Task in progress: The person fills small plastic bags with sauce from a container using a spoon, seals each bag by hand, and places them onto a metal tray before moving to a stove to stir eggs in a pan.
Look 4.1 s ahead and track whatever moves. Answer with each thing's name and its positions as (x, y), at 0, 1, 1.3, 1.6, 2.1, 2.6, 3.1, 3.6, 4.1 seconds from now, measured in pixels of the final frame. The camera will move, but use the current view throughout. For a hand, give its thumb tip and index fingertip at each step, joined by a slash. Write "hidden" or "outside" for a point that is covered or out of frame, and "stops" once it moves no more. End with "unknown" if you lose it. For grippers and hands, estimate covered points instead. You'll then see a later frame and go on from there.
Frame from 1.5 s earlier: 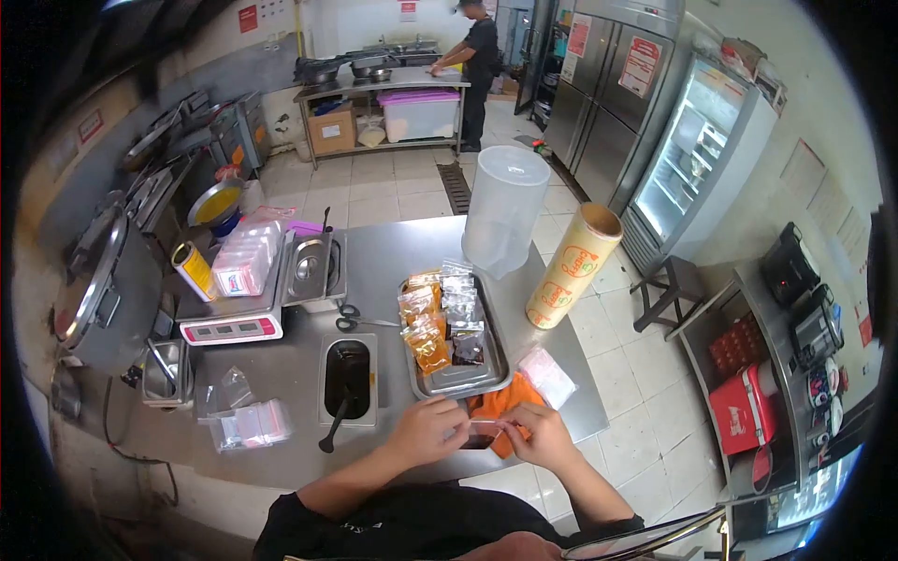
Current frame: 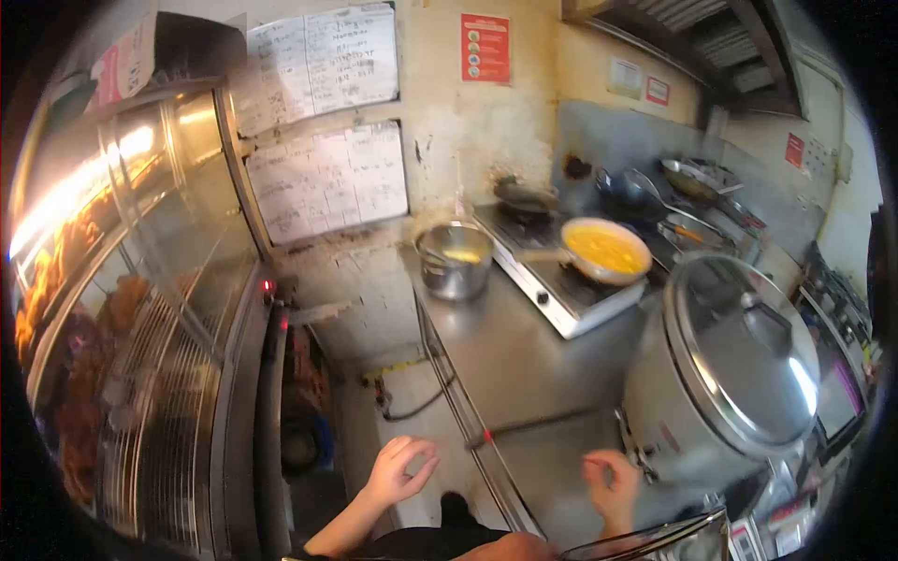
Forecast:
dark spatula: hidden (467, 253) (462, 247) (556, 196) (624, 263) (595, 241) (611, 232) (584, 235) (638, 237)
left hand: (434, 459)/(435, 448) (384, 252)/(387, 244) (404, 238)/(403, 236) (460, 230)/(461, 231) (546, 255)/(546, 275) (547, 256)/(542, 265) (546, 254)/(546, 270) (549, 261)/(544, 270) (546, 262)/(543, 275)
right hand: (589, 464)/(590, 460) (471, 276)/(477, 263) (466, 257)/(460, 257) (560, 216)/(565, 213) (640, 259)/(641, 263) (602, 243)/(605, 250) (631, 232)/(633, 238) (593, 244)/(594, 248) (640, 245)/(645, 250)

